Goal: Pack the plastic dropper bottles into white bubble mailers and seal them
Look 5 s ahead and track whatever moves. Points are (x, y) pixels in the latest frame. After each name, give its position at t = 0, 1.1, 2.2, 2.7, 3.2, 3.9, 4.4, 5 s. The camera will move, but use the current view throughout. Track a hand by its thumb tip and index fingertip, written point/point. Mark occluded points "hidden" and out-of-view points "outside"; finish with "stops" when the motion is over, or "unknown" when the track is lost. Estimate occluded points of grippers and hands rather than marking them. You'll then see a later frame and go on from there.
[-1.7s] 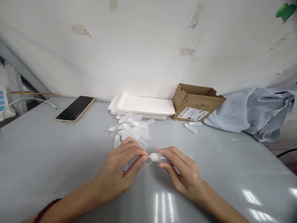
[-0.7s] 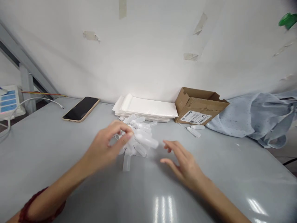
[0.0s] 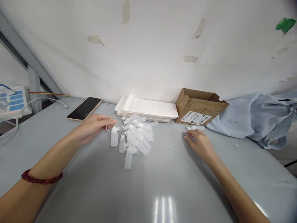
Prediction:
translucent dropper bottle: (114, 137) (113, 145) stops
translucent dropper bottle: (192, 132) (191, 134) (163, 156) (162, 157) (159, 161) stops
right hand: (186, 135)/(185, 134) (188, 133)/(185, 132) (165, 163)/(157, 153) (165, 163)/(157, 153) (167, 166)/(156, 157) (165, 165)/(155, 156) (164, 163)/(156, 154) (161, 168)/(154, 155)

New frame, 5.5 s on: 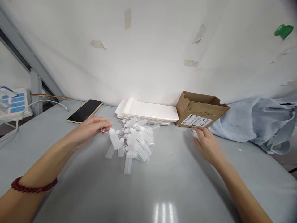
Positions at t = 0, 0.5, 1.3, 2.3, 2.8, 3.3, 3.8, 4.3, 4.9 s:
translucent dropper bottle: (115, 139) (106, 149) stops
translucent dropper bottle: (196, 131) (198, 130) (186, 134) (161, 157) (162, 158) (160, 159) (159, 159) (154, 161) (158, 159)
right hand: (194, 135)/(190, 129) (203, 137)/(197, 130) (184, 138)/(185, 134) (160, 166)/(154, 156) (161, 168)/(153, 158) (162, 169)/(153, 157) (166, 167)/(156, 154) (164, 169)/(154, 157) (166, 164)/(156, 154)

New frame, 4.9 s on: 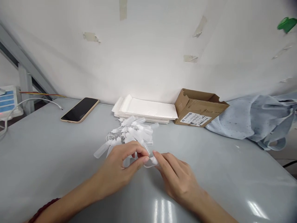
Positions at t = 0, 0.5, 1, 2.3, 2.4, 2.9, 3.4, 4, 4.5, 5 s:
white bubble mailer: (149, 108) (149, 108) (149, 108) (149, 108) (149, 108) (148, 106) (149, 108) (165, 146) (174, 170) (177, 164)
left hand: (147, 156)/(149, 160) (142, 149)/(142, 156) (116, 123)/(115, 128) (144, 165)/(133, 178) (137, 148)/(129, 160) (127, 131)/(123, 145) (126, 128)/(120, 142) (136, 148)/(142, 143) (146, 177)/(141, 180) (125, 140)/(133, 137)
right hand: (164, 163)/(154, 153) (155, 170)/(151, 150) (160, 162)/(158, 144) (149, 142)/(152, 146) (152, 119)/(151, 117) (147, 117)/(145, 99) (149, 109)/(146, 104) (164, 160)/(154, 136) (167, 181)/(156, 149) (167, 171)/(160, 151)

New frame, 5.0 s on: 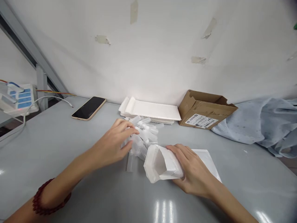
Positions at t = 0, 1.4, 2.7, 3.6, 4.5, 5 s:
bunch of dropper bottles: (135, 140) (151, 156) hidden hidden hidden hidden
bunch of dropper bottles: hidden (146, 134) (136, 135) (155, 158) hidden hidden
left hand: (132, 139)/(139, 136) (149, 160)/(154, 154) (138, 135)/(144, 125) (154, 161)/(160, 157) (141, 154)/(152, 160) (129, 148)/(139, 152)
right hand: (172, 171)/(165, 151) (171, 170)/(164, 146) (173, 168)/(166, 145) (169, 173)/(162, 148) (169, 177)/(162, 148) (171, 171)/(165, 144)

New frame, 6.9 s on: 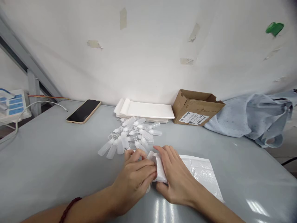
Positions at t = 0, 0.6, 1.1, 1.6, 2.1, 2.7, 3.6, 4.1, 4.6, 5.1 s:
white bubble mailer: (183, 175) (182, 177) (182, 171) (181, 172) (184, 174) (186, 173) (208, 167) (201, 140) (197, 137) (192, 133)
left hand: (155, 165)/(156, 177) (147, 173)/(147, 185) (149, 183)/(151, 178) (150, 163)/(144, 163) (152, 169)/(147, 178) (148, 175)/(152, 179) (164, 165)/(159, 173) (181, 140)/(182, 146) unknown
right hand: (161, 181)/(151, 151) (161, 154)/(161, 163) (164, 153)/(162, 161) (165, 150)/(165, 159) (157, 172)/(158, 177) (157, 201)/(155, 172) (174, 160)/(171, 162) (184, 133)/(183, 131) (183, 141)/(176, 132) (189, 138)/(172, 129)

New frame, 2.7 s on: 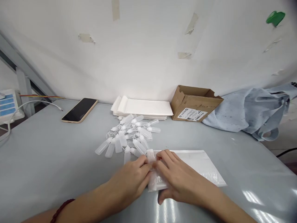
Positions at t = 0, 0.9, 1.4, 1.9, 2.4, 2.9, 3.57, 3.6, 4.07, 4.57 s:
white bubble mailer: (185, 170) (207, 164) (200, 136) (196, 133) (191, 129) stops
left hand: (147, 172)/(151, 176) (163, 162)/(158, 170) (180, 137)/(181, 143) unknown
right hand: (157, 197)/(154, 169) (173, 157)/(170, 158) (183, 130)/(181, 128) (182, 137)/(174, 129) (188, 134)/(170, 126) (177, 137)/(172, 128) (150, 112)/(148, 107) (151, 112)/(148, 108) (151, 117)/(150, 112) unknown

